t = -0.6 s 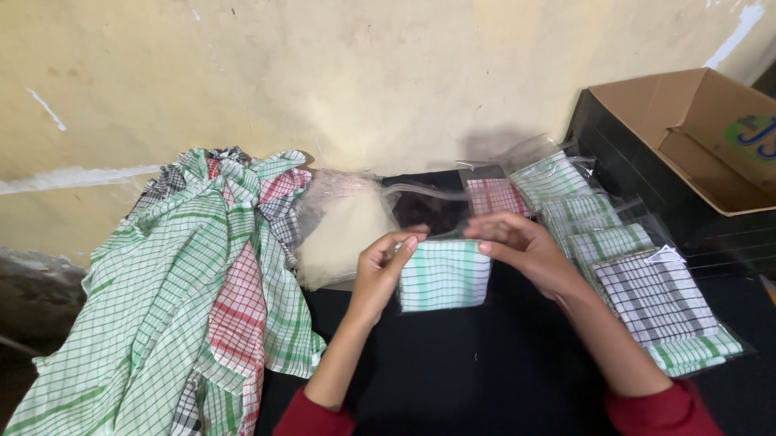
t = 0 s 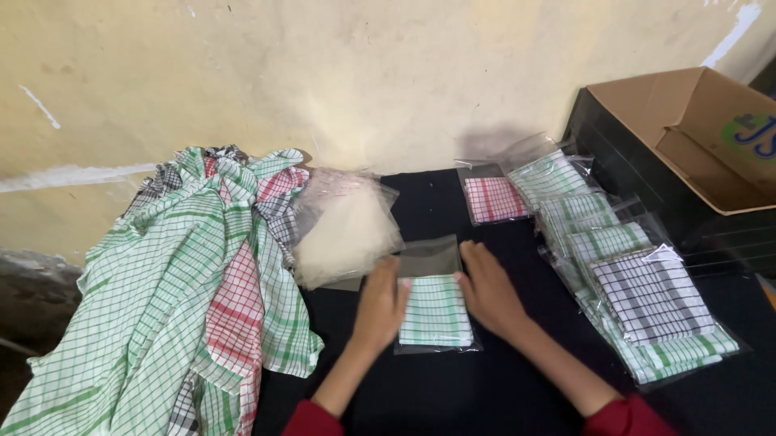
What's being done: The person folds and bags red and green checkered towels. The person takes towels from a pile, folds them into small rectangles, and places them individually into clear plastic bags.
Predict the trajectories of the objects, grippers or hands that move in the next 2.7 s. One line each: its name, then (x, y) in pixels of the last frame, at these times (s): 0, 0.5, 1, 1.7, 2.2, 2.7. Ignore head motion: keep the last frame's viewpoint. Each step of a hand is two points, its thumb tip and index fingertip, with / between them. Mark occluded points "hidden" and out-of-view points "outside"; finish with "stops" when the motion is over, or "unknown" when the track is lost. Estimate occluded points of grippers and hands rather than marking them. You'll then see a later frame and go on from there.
green checkered towel in clear plastic bag: (433, 305) (431, 308) (433, 308) (430, 304) (440, 283) (484, 205)
left hand: (410, 280)/(397, 259) (432, 313)/(416, 282) (432, 309)/(417, 285) (390, 288)/(388, 281) stops
right hand: (458, 275)/(463, 247) (434, 312)/(438, 277) (435, 301)/(436, 278) (464, 290)/(471, 296) (461, 279)/(469, 249) (496, 224)/(495, 200)

